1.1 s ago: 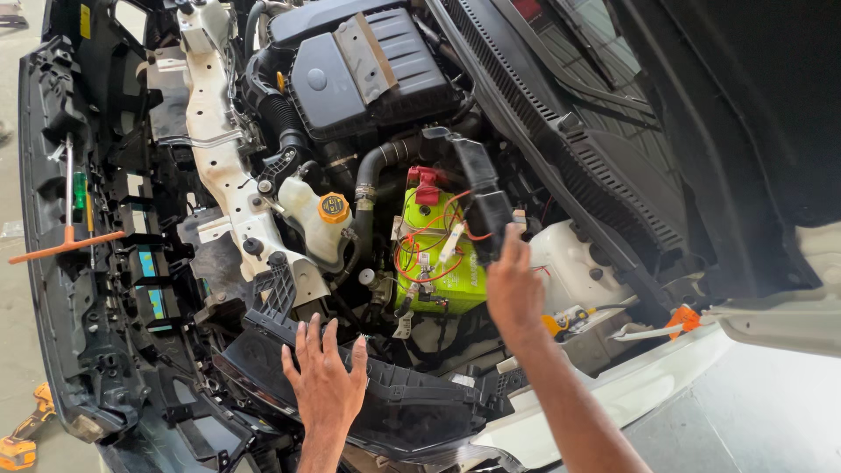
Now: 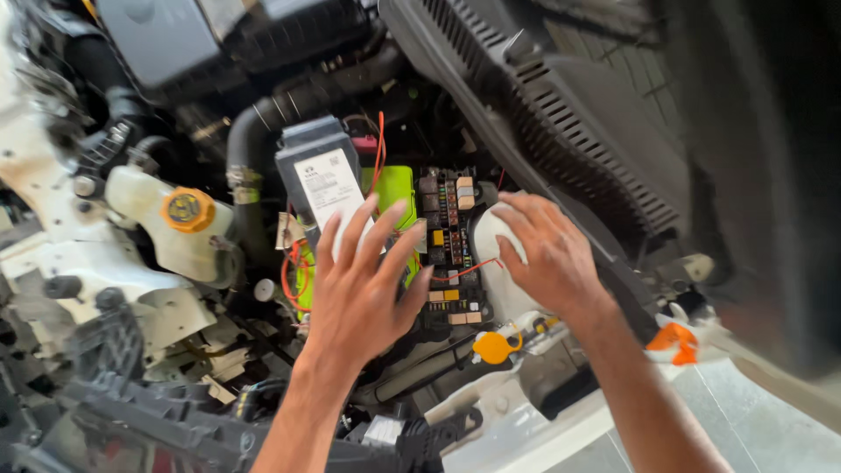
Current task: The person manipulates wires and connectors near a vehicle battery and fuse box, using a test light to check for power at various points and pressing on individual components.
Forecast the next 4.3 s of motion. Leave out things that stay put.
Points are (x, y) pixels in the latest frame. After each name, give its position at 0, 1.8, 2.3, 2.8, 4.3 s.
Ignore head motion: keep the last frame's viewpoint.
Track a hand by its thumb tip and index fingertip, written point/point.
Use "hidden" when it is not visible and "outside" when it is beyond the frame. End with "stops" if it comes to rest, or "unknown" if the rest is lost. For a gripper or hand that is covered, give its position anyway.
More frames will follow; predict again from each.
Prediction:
black fuse box cover with white label: (328, 200) hidden hidden (250, 245) (307, 223)
red test lead with probe: (470, 269) (472, 319) (475, 320) (469, 313) (448, 219)
right hand: (498, 238)/(496, 210) (498, 316)/(501, 299) (499, 311)/(502, 298) (501, 306)/(500, 292) (458, 192)/(456, 182)

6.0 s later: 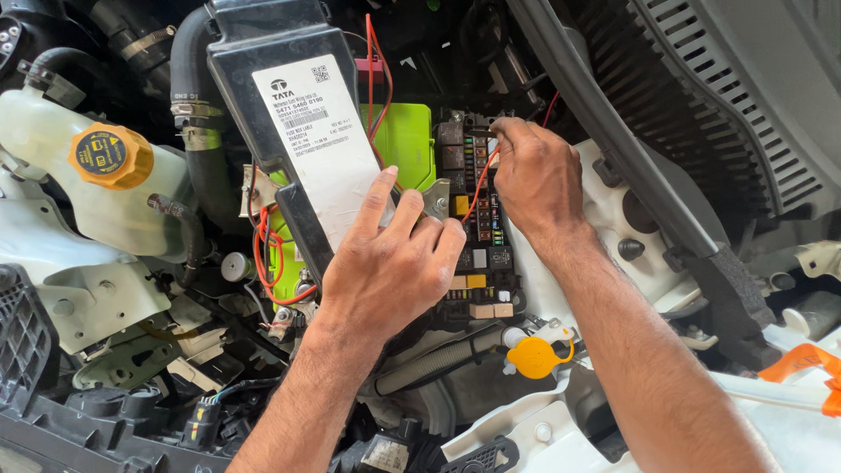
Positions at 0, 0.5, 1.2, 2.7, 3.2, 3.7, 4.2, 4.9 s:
black fuse box cover with white label: (305, 138) (283, 133) (6, 103) (32, 159) stops
white LED test light: hidden hidden (372, 223) (436, 64) (419, 123) (419, 115) (421, 102) (422, 99)
red test lead with probe: (491, 160) (477, 170) (473, 156) (474, 156) (483, 162) (493, 159) (487, 153) (486, 152)
left hand: (438, 233)/(439, 230) (379, 198)/(240, 105) (90, 162)/outside (469, 96)/(453, 71) (438, 131)/(431, 111) (433, 129)/(426, 113) (436, 123)/(431, 106) (434, 125)/(429, 105)
right hand: (500, 134)/(499, 128) (493, 135)/(489, 122) (492, 127)/(489, 115) (496, 117)/(491, 108) (497, 123)/(488, 106) (502, 117)/(496, 106) (502, 114)/(495, 104) (498, 128)/(495, 106)

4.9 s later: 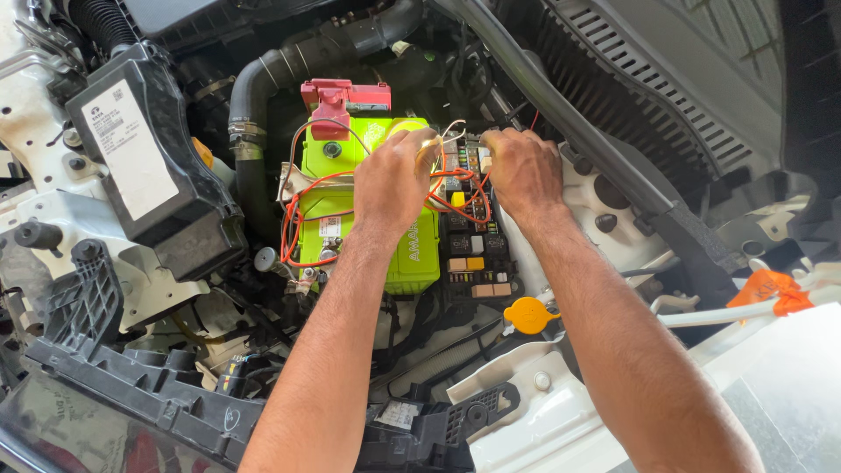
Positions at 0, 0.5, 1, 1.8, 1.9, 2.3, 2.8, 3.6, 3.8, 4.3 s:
white LED test light: (428, 145) (428, 142) (438, 139) (425, 130) stops

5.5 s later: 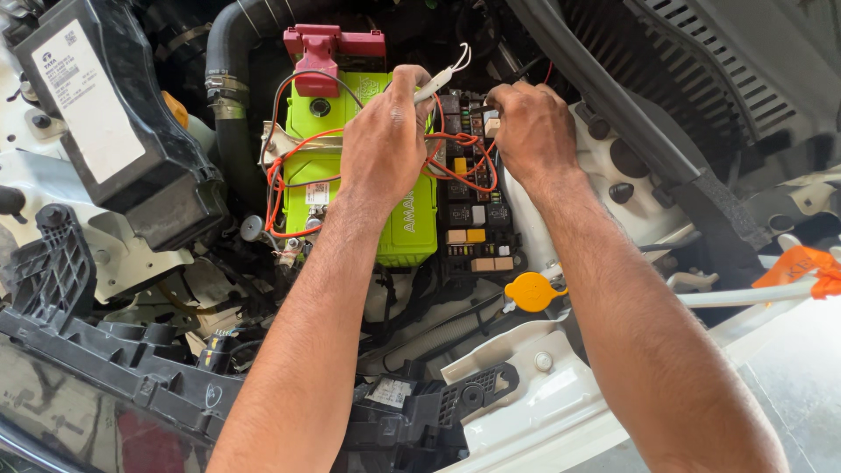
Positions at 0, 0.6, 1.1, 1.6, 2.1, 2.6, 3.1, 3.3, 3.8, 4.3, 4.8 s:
left hand: (428, 100)/(418, 85) (415, 113)/(416, 82) (429, 99)/(417, 85) (429, 100)/(416, 85) (429, 101)/(417, 85) (412, 111)/(415, 84) (425, 104)/(415, 89) (426, 102)/(416, 87) (428, 101)/(417, 87) (427, 104)/(419, 89) (414, 119)/(428, 88)

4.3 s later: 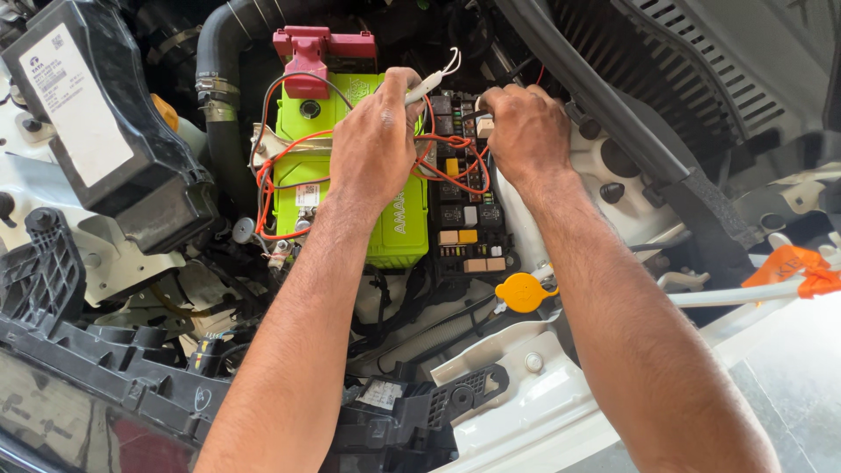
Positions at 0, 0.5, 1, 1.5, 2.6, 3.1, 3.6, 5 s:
white LED test light: (422, 88) (428, 97) stops
left hand: (418, 104)/(409, 89) (405, 119)/(419, 87) (411, 119)/(419, 89) stops

